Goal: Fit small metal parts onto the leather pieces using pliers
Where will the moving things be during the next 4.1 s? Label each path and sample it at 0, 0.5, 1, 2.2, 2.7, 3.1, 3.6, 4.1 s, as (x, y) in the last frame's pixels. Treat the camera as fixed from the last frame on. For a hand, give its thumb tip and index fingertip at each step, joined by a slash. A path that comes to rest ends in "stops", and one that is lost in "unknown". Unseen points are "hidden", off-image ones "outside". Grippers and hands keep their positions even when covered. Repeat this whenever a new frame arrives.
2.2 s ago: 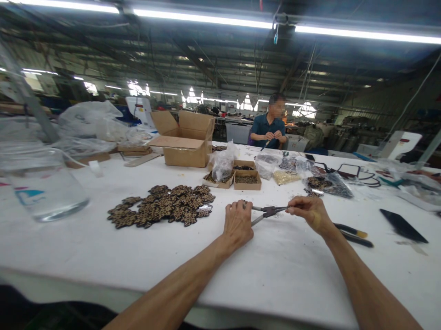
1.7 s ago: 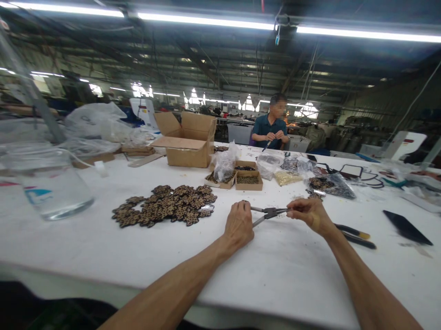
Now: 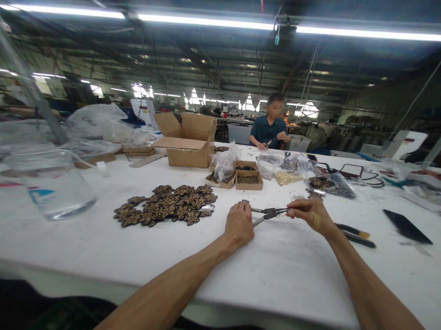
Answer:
grey metal needle-nose pliers: (271, 214) (271, 214) (271, 215) (267, 205) (266, 205) (267, 208) stops
right hand: (291, 213)/(288, 209) (290, 214)/(288, 209) (290, 216)/(289, 214) (302, 207)/(294, 201) (302, 216)/(296, 212) (299, 214)/(298, 216) (294, 211)/(296, 212) (291, 205)/(292, 207)

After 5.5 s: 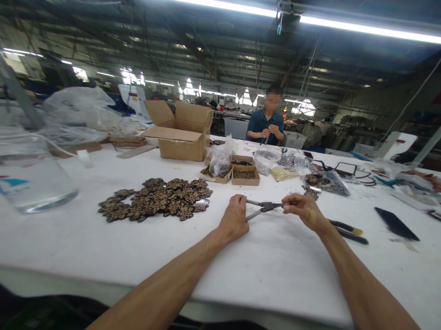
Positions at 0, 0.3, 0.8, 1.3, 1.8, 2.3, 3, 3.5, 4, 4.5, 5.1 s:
left hand: (242, 222)/(250, 200) (241, 222)/(250, 201) (240, 221)/(248, 201) (241, 222)/(250, 201) (240, 221)/(247, 203) (242, 223)/(248, 203) (242, 223)/(247, 203) (242, 224)/(248, 204) (243, 223)/(249, 211) (243, 220)/(247, 205) (242, 219)/(248, 204)
right hand: (287, 209)/(284, 202) (286, 207)/(285, 203) (286, 209)/(284, 206) (286, 210)/(285, 207) (286, 209)/(286, 206) (289, 209)/(288, 205) (289, 209)/(288, 205) (289, 212)/(287, 209) (290, 221)/(287, 216) (288, 204)/(286, 200) (298, 205)/(291, 196)

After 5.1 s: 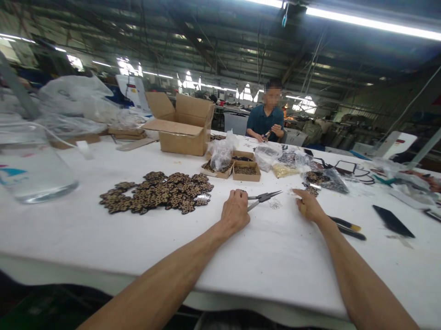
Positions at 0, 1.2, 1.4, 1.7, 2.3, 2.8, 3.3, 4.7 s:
right hand: (298, 201)/(292, 192) (295, 207)/(293, 208) (292, 200)/(292, 201) (292, 198)/(291, 199) (292, 198)/(289, 200) (284, 211)/(285, 210) (264, 223)/(263, 224) (289, 191)/(291, 191)

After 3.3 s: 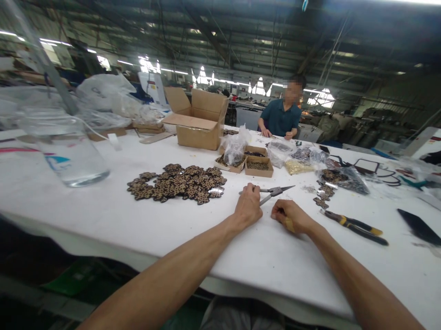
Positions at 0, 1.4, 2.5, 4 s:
right hand: (276, 217)/(275, 218) (305, 187)/(306, 187) (302, 194)/(301, 190) (303, 200)/(302, 196)

